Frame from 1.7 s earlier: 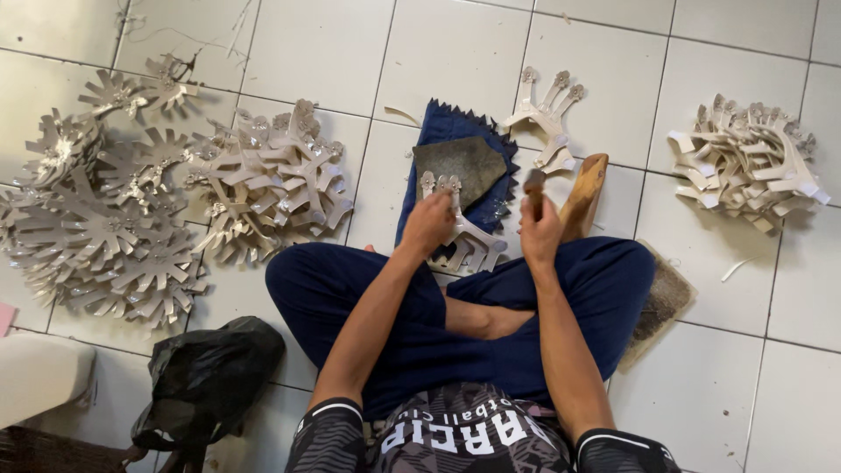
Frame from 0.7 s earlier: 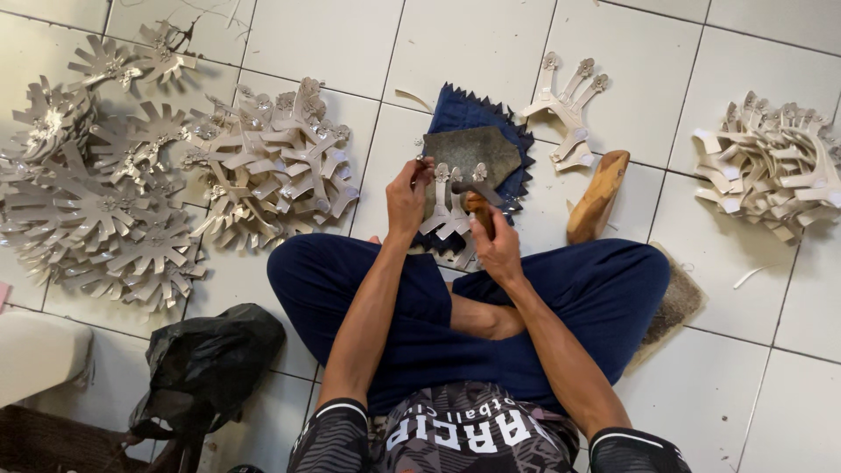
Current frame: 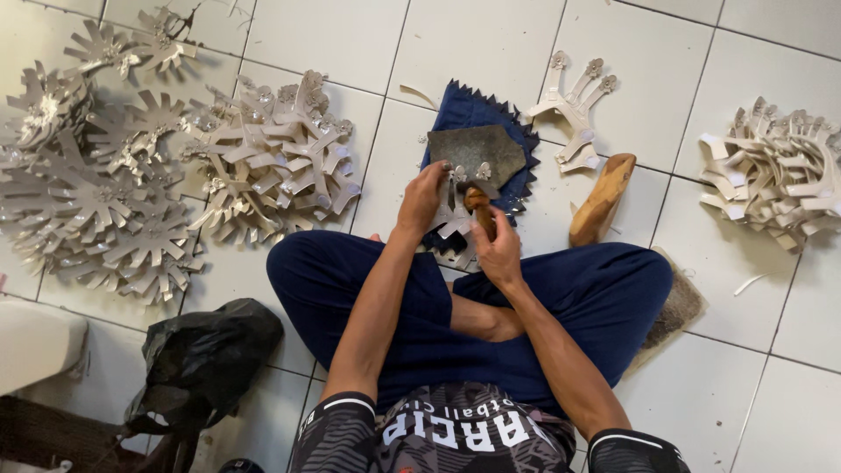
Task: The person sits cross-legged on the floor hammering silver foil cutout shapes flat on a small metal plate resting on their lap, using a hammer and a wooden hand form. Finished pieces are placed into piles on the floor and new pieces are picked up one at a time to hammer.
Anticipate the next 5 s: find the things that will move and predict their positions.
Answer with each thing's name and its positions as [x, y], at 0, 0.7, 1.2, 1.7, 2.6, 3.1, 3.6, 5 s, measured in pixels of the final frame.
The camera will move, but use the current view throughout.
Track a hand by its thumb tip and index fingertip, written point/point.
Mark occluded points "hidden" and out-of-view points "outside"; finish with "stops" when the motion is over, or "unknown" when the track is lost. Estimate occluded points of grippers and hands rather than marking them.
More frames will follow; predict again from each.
hammer with wooden handle: [480, 206] [476, 200] [521, 204] [515, 208] [513, 211] [512, 209] [494, 196] [526, 203]
small metal punch: [445, 171] [449, 172] [455, 169] [461, 173] [468, 175] [465, 169] [464, 172] [478, 173]
silver pronged cutout: [455, 215] [458, 214] [470, 218] [473, 217] [473, 218] [474, 218] [471, 216] [476, 222]
left hand: [441, 175]/[446, 163] [446, 177]/[449, 167] [456, 175]/[456, 170] [457, 178]/[462, 174] [465, 179]/[469, 170] [463, 178]/[467, 171] [463, 182]/[470, 172] [468, 182]/[477, 172]
right hand: [472, 220]/[480, 209] [479, 221]/[490, 206] [511, 225]/[513, 212] [505, 230]/[506, 215] [504, 230]/[502, 219] [501, 226]/[499, 218] [491, 219]/[501, 214] [515, 219]/[510, 220]

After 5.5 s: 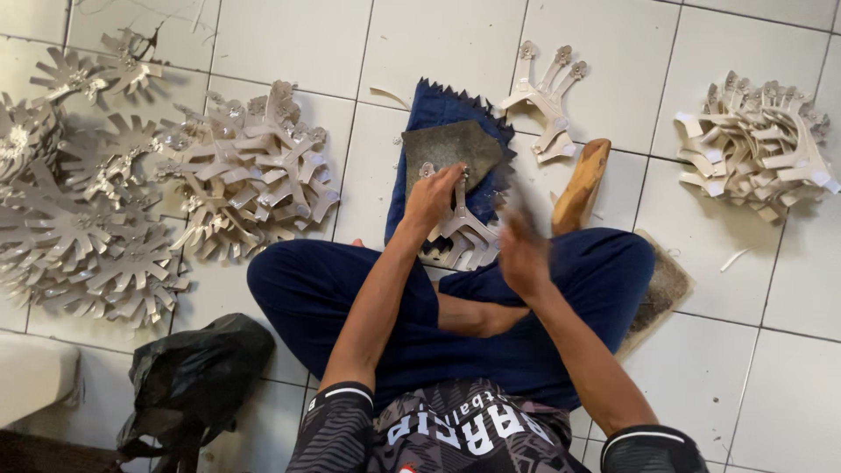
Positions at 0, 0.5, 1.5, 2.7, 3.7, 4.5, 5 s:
hammer with wooden handle: [514, 206] [513, 176] [508, 185] stops
small metal punch: [464, 172] [446, 184] [401, 214] hidden [460, 122] hidden hidden
silver pronged cutout: [461, 219] [450, 219] [485, 207] [484, 231] [536, 104] [585, 65] [585, 65]
left hand: [453, 178]/[462, 165] [407, 179]/[409, 188] [425, 217]/[413, 212] [464, 176]/[473, 187] [487, 127]/[482, 128] [355, 208]/[360, 206] [274, 193]/[256, 187]
right hand: [497, 224]/[506, 218] [506, 197]/[522, 189] [472, 230]/[460, 217] [511, 241]/[513, 230] [520, 147]/[537, 117] [512, 156]/[525, 136] [489, 189]/[506, 160]

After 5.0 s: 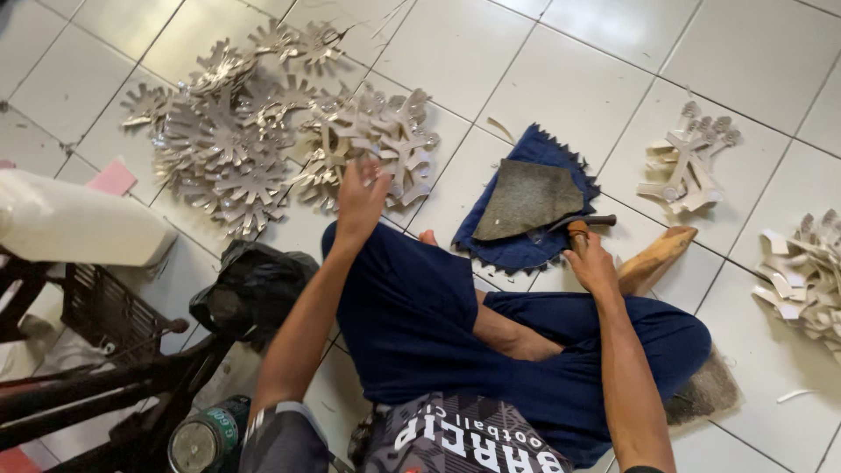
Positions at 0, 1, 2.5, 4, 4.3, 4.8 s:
silver pronged cutout: hidden [408, 148] [525, 228] [516, 240] [520, 237] [517, 244]
left hand: [386, 175]/[373, 166] [381, 134]/[385, 135] [476, 190]/[470, 191] [491, 236]/[485, 237] [495, 246]/[480, 251] [494, 242]/[473, 241]
right hand: [560, 247]/[584, 228] [407, 183]/[428, 164] [525, 268]/[541, 243] [530, 250]/[536, 244] [532, 245]/[539, 239] [534, 259]/[542, 243]

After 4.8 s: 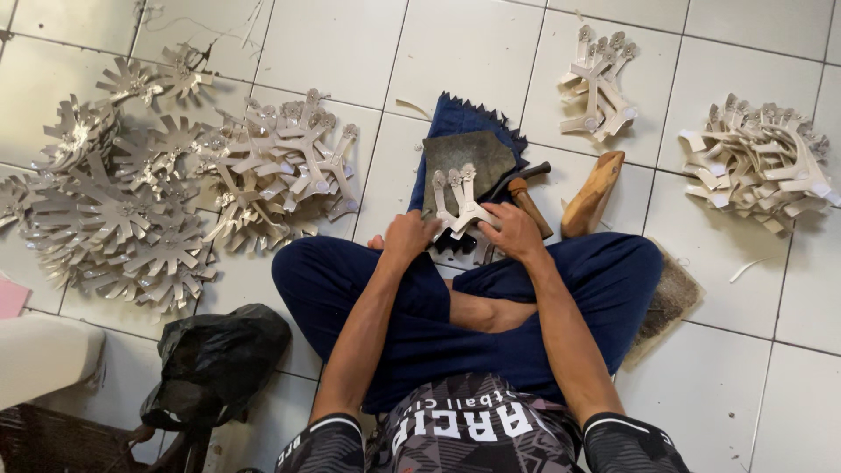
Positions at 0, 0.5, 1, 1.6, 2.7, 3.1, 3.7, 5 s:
hammer with wooden handle: [524, 198] [522, 190] [539, 185] [488, 186] [521, 208] [518, 179] [513, 201] [521, 188]
small metal punch: hidden [423, 168] [430, 175] [440, 181] [449, 177] [454, 181] [444, 172] [453, 157]
left hand: [439, 219]/[419, 224] [426, 178]/[428, 171] [431, 178]/[433, 175] [437, 190]/[440, 178] [450, 181]/[453, 176] [448, 190]/[454, 177] [448, 179]/[450, 173] [456, 170]/[458, 167]
right hand: [482, 223]/[485, 205] [513, 203]/[528, 186] [530, 198]/[542, 187] [493, 209]/[491, 203] [514, 226]/[513, 230] [515, 209]/[515, 207] [503, 221]/[506, 232] [515, 206]/[523, 208]

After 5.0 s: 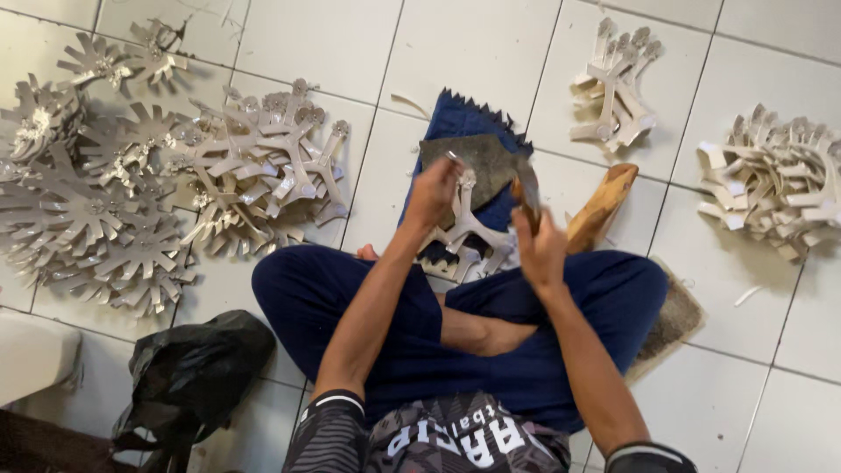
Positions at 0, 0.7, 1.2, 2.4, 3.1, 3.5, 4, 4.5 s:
small metal punch: [452, 156] [418, 206] hidden [289, 118] [278, 111] hidden hidden hidden
silver pronged cutout: [464, 225] [459, 218] [561, 124] [606, 84] stops
silver pronged cutout: hidden hidden hidden [324, 159] [316, 125] [471, 159] [456, 185] [455, 191]
left hand: [455, 171]/[458, 167] [435, 219]/[417, 221] [433, 201]/[440, 205] [285, 132]/[281, 126] [292, 121]/[286, 125] [413, 157]/[416, 164] [433, 205]/[427, 201] [426, 206]/[422, 200]
right hand: [517, 215]/[525, 216] [463, 246]/[487, 214] [554, 161]/[584, 160] [345, 168]/[358, 153] [337, 135]/[355, 129] [482, 165]/[496, 150] [466, 205]/[475, 192] [468, 194]/[477, 177]

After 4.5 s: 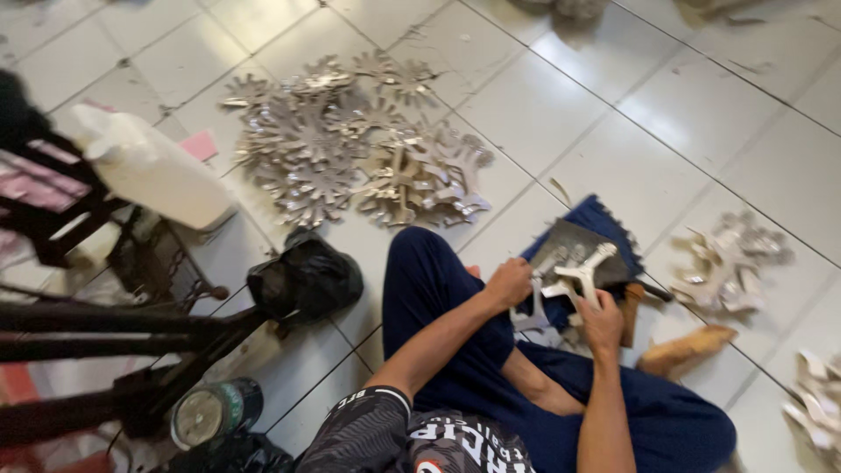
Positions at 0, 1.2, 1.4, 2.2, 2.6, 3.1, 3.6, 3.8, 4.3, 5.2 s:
hammer with wooden handle: [632, 306] [632, 306] [632, 306] [632, 306] [632, 306] [632, 306] [632, 306] [636, 310] [653, 315] [707, 343]
small metal punch: hidden hidden hidden hidden hidden [528, 253] [528, 247] [535, 242] [546, 250] [555, 269]
silver pronged cutout: [568, 280] [563, 295] [561, 298] [562, 297] [558, 291] [558, 292] [558, 300] [558, 300] [554, 307] [554, 310]
left hand: [535, 279]/[534, 273] [534, 293]/[532, 283] [534, 297]/[531, 287] [535, 262]/[531, 269] [540, 252]/[536, 249] [536, 253]/[538, 247] [537, 248]/[537, 244] [543, 248]/[544, 243] [545, 257]/[549, 254] [545, 271]/[556, 263]
right hand: [574, 289]/[587, 282] [576, 312]/[590, 296] [574, 315]/[584, 301] [575, 303]/[593, 297] [574, 299]/[589, 293] [573, 298]/[588, 293] [630, 308]/[666, 307] [615, 319]/[651, 323] [631, 322]/[628, 333] [641, 359]/[632, 339]

